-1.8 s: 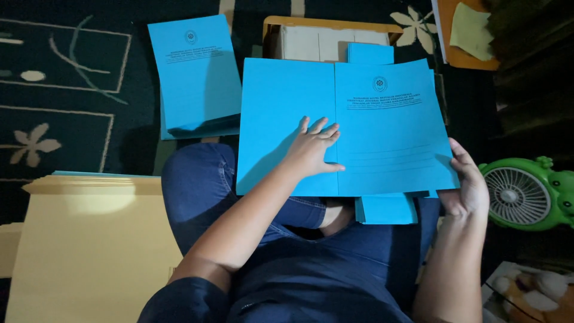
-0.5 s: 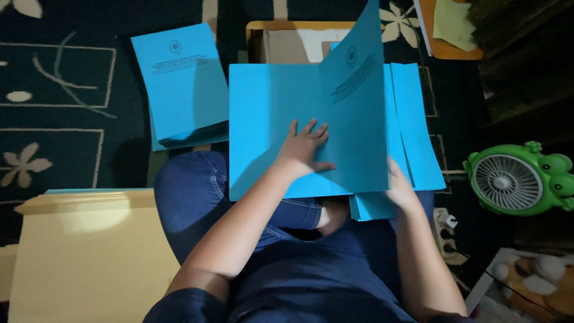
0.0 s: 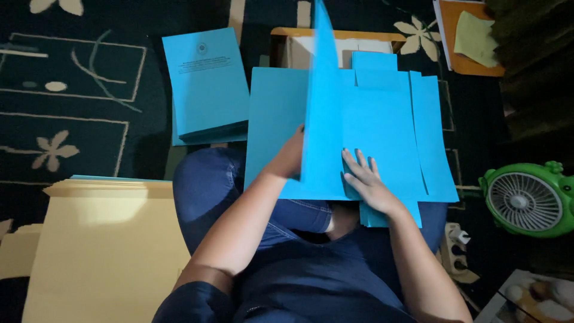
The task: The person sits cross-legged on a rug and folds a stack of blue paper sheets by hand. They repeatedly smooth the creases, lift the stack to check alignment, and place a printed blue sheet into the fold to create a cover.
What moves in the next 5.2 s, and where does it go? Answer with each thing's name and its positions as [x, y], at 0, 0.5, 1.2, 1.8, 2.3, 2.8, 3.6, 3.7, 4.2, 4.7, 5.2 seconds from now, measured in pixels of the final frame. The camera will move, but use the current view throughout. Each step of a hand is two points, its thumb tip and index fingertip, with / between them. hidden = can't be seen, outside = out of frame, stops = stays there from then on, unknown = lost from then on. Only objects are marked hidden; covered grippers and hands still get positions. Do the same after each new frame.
left hand: [331, 159]/[330, 133] [266, 125]/[253, 115] [262, 132]/[249, 121] [327, 155]/[326, 133] [324, 155]/[323, 134] [322, 153]/[319, 131] [322, 155]/[320, 133] [323, 155]/[321, 133] [322, 152]/[321, 131] [322, 152]/[319, 130] [362, 143]/[366, 121]
right hand: [344, 176]/[340, 154] [333, 179]/[340, 154] [356, 185]/[345, 153] [337, 171]/[342, 145] [324, 102]/[332, 83] [325, 103]/[333, 85] [354, 95]/[371, 82] [352, 94]/[371, 77] [353, 81]/[364, 67] [354, 83]/[374, 67] [367, 107]/[393, 92]

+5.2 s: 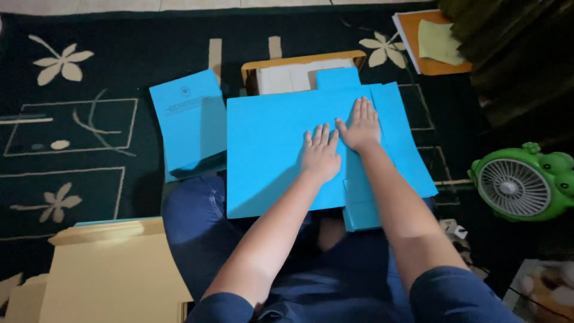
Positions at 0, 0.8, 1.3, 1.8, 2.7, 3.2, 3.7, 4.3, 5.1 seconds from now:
right hand: [336, 120]/[358, 102] [383, 138]/[397, 123] [371, 91]/[378, 80] [388, 161]/[394, 140] [335, 185]/[351, 161] [338, 176]/[365, 156] [364, 137]/[394, 122] [369, 123]/[388, 105] [362, 173]/[387, 156]

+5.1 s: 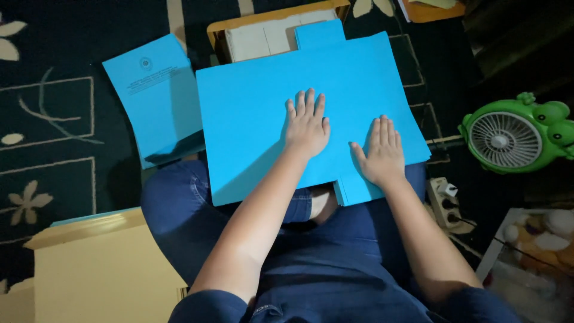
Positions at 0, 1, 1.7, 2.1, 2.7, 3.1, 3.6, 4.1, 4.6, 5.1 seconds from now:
blue printed paper folder: [307, 119] [304, 118] [256, 120] stops
blue printed paper folder: [155, 98] [155, 98] [155, 98] [158, 98] [157, 96] [156, 97] [146, 92] [228, 47] [359, 109] [352, 110]
left hand: [326, 118]/[322, 97] [323, 118]/[320, 97] [209, 112]/[215, 104] [143, 131]/[142, 132] [142, 143]/[141, 147] [133, 142]/[126, 143] [105, 130]/[111, 130] [145, 97]/[142, 87] [304, 145]/[300, 118] [316, 160]/[302, 117]
right hand: [351, 144]/[376, 123] [367, 95]/[378, 78] [358, 145]/[380, 124] [191, 164]/[190, 134] [200, 143]/[198, 122] [197, 142]/[194, 123] [177, 130]/[185, 108] [260, 48]/[260, 33] [402, 142]/[416, 125] [396, 142]/[410, 124]

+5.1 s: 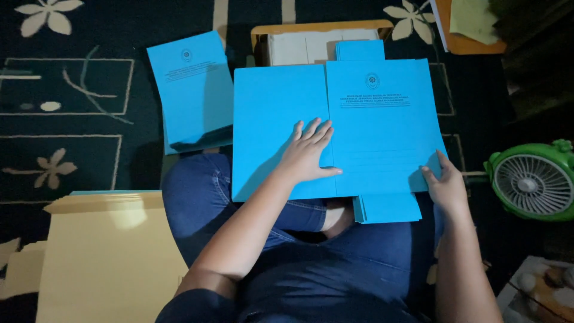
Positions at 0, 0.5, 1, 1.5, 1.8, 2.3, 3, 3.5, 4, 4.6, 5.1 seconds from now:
blue printed paper folder: [383, 128] [383, 127] [380, 126] [376, 126] [368, 120] [374, 112] [348, 140] [335, 139] [329, 132] stops
left hand: [342, 172]/[334, 128] [341, 175]/[335, 130] [340, 177]/[333, 130] [339, 177]/[333, 131] [341, 178]/[332, 134] [340, 177]/[332, 134] [358, 292]/[380, 272] [333, 141]/[332, 122] [307, 136]/[308, 117] stops
right hand: [425, 167]/[441, 151] [426, 170]/[445, 154] [432, 165]/[439, 160] [438, 159]/[441, 150] [436, 165]/[412, 143] [403, 158]/[382, 141] [346, 166]/[336, 150] [335, 174]/[333, 153] [322, 151]/[325, 125] [317, 115]/[323, 95] [314, 115]/[321, 94]

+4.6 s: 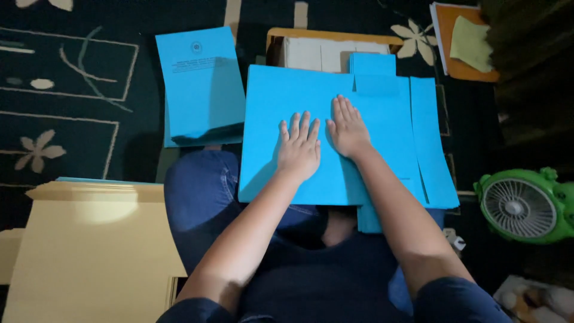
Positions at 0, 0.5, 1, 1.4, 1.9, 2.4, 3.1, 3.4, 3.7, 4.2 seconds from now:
blue printed paper folder: [341, 138] [341, 138] [343, 139] [341, 136] [343, 137] [350, 141] [355, 142] [350, 140] stops
left hand: [318, 141]/[318, 121] [318, 140]/[318, 121] [317, 140]/[317, 121] [319, 140]/[319, 120] [317, 140]/[318, 119] [356, 138]/[347, 113] stops
right hand: [328, 121]/[335, 102] [325, 121]/[332, 101] [325, 96]/[334, 78] [327, 134]/[334, 113] [324, 108]/[332, 88] [327, 183]/[338, 162] [398, 204]/[403, 222] [371, 187]/[377, 193] [388, 175]/[397, 166] [389, 168]/[404, 152]

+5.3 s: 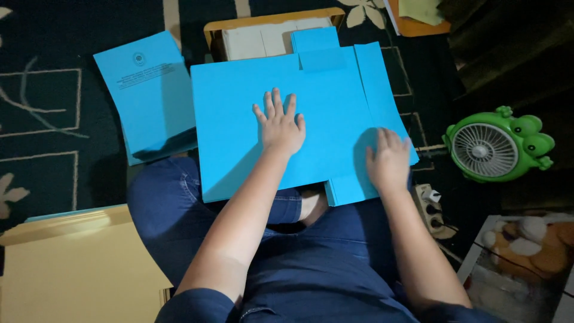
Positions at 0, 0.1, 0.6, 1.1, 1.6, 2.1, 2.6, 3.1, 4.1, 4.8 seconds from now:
right hand: [367, 150]/[378, 130] [376, 153]/[392, 133] [417, 142]/[421, 128] [367, 144]/[379, 123] [366, 118]/[372, 100] [360, 100]/[368, 81] [364, 111]/[372, 93] [353, 65]/[362, 49] [354, 76]/[364, 61] [349, 65]/[360, 50]

